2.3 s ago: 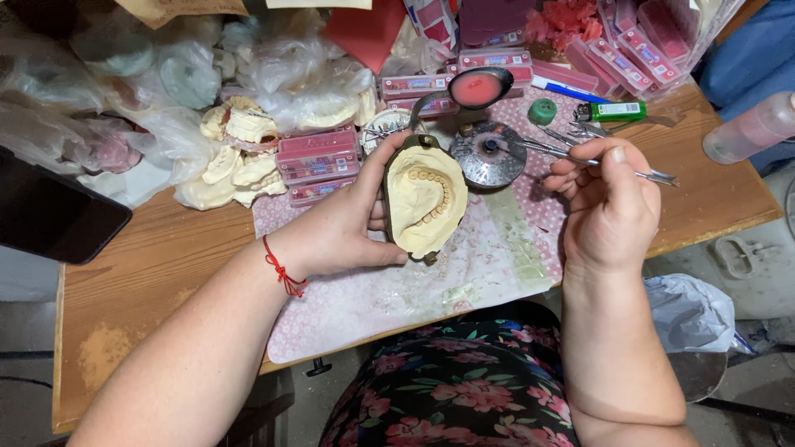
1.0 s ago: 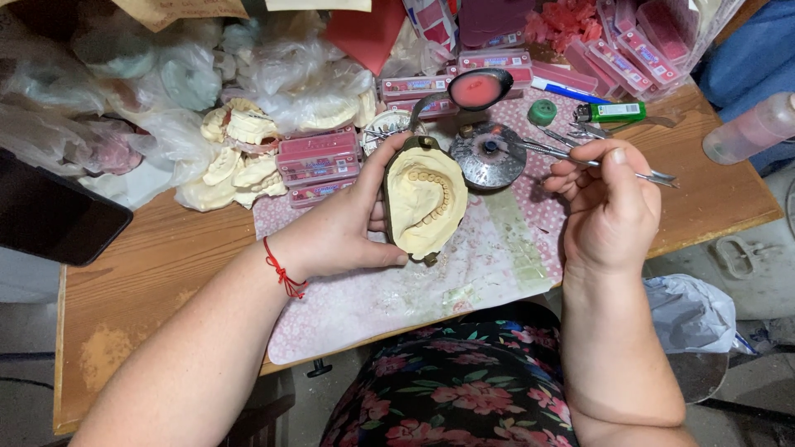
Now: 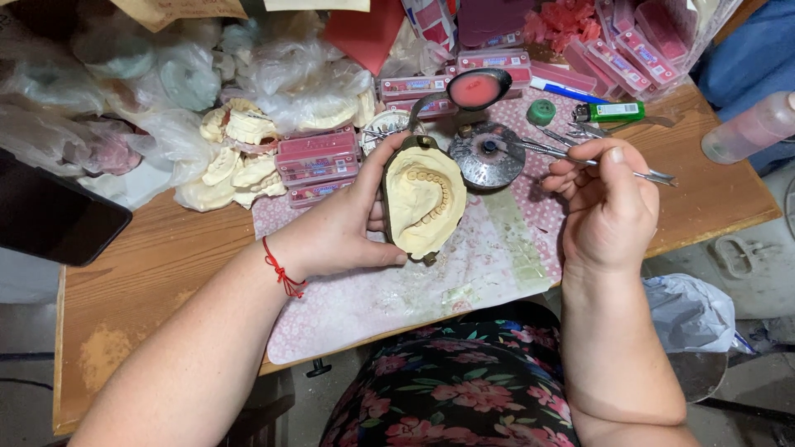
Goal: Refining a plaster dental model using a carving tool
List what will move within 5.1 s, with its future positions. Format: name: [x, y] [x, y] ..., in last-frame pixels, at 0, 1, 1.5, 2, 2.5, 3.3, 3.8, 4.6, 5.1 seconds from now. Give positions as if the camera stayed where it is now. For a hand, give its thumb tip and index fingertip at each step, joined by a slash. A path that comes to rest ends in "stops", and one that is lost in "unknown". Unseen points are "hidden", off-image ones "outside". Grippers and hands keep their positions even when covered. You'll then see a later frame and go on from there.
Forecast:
thin metal carving tool: [588, 161] [589, 162] [588, 162] [589, 162] [594, 180] [516, 256] [493, 252] [483, 244] [482, 233]
right hand: [611, 149]/[579, 152] [612, 151]/[582, 154] [608, 151]/[580, 156] [614, 149]/[581, 154] [631, 173]/[592, 171] [535, 257]/[516, 255] [487, 242]/[482, 251] [458, 233]/[445, 237] [466, 224]/[447, 224]

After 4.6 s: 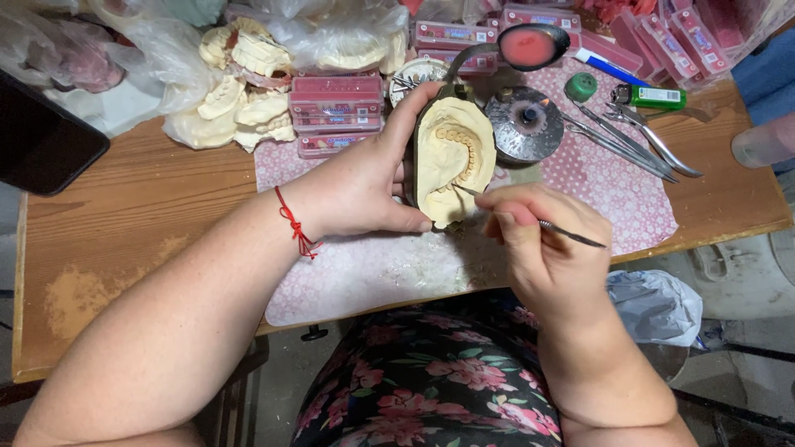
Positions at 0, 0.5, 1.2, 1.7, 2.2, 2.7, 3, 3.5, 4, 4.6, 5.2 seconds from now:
thin metal carving tool: [527, 216] [528, 204] [549, 192] [548, 226] [582, 231] [575, 229] [547, 260] [636, 157] [621, 152] stops
left hand: [429, 229]/[439, 88] [429, 229]/[438, 88] [429, 229]/[439, 88] [422, 230]/[447, 94] [423, 232]/[456, 96] [422, 228]/[447, 97] [420, 233]/[448, 101] [422, 234]/[446, 85] [420, 231]/[438, 98] [423, 229]/[444, 98] [427, 228]/[446, 98]
right hand: [503, 201]/[480, 205] [513, 192]/[486, 191] [538, 173]/[513, 194] [548, 229]/[502, 210] [595, 235]/[550, 228] [608, 216]/[567, 224] [538, 251]/[509, 250] [643, 144]/[622, 142] [644, 147]/[616, 143] [647, 145]/[616, 139] [635, 149]/[601, 134]

